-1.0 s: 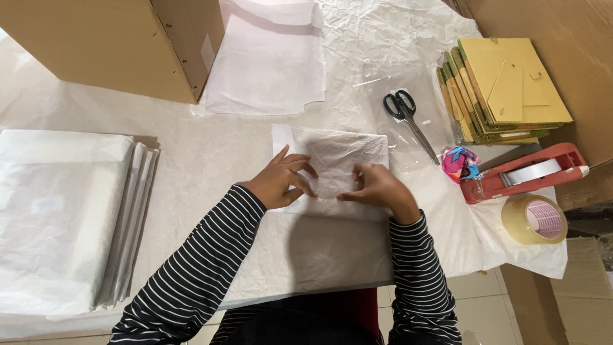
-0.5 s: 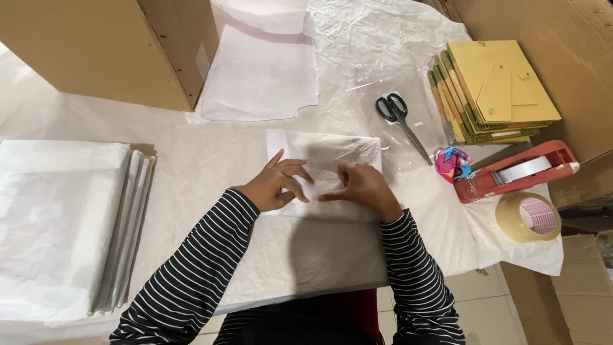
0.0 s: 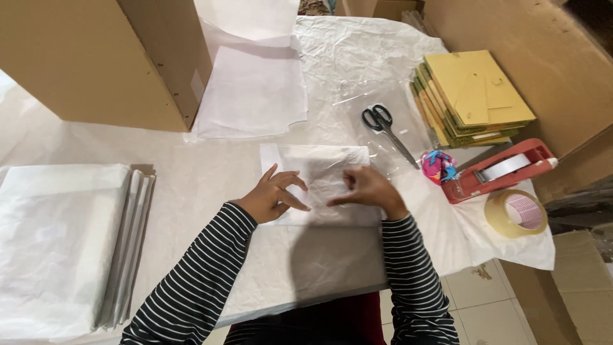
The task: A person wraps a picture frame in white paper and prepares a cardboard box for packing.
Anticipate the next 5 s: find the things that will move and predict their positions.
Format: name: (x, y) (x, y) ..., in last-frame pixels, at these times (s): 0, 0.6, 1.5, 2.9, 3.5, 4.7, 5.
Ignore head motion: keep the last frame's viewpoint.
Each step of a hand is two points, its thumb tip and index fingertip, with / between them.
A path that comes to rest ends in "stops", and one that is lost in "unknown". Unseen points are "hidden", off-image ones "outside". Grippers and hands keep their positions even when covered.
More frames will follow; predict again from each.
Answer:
picture frame wrapped in white paper: (320, 186) (320, 186) (317, 183) (8, 263) (30, 259) (17, 271) (26, 267)
large open cardboard box: (115, 59) (115, 59) (115, 59) (115, 59) (115, 59) (59, 8) (213, 44)
left hand: (293, 206)/(306, 210) (283, 195)/(292, 191) (276, 167)/(267, 150) outside (31, 310)/outside outside outside
right hand: (330, 208)/(351, 191) (349, 184)/(376, 178) (359, 173)/(372, 172) (349, 175)/(350, 176) (307, 196)/(316, 182) outside (331, 44)/(358, 24)

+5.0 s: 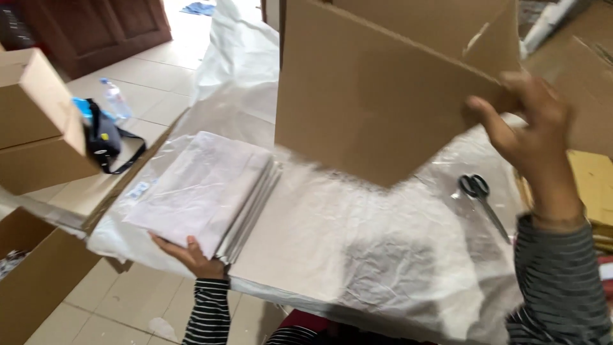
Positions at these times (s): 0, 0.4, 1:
large open cardboard box: (388, 84) (420, 161) (421, 171)
right hand: (471, 99)/(497, 89) (515, 222)/(539, 208) (512, 219)/(539, 199)

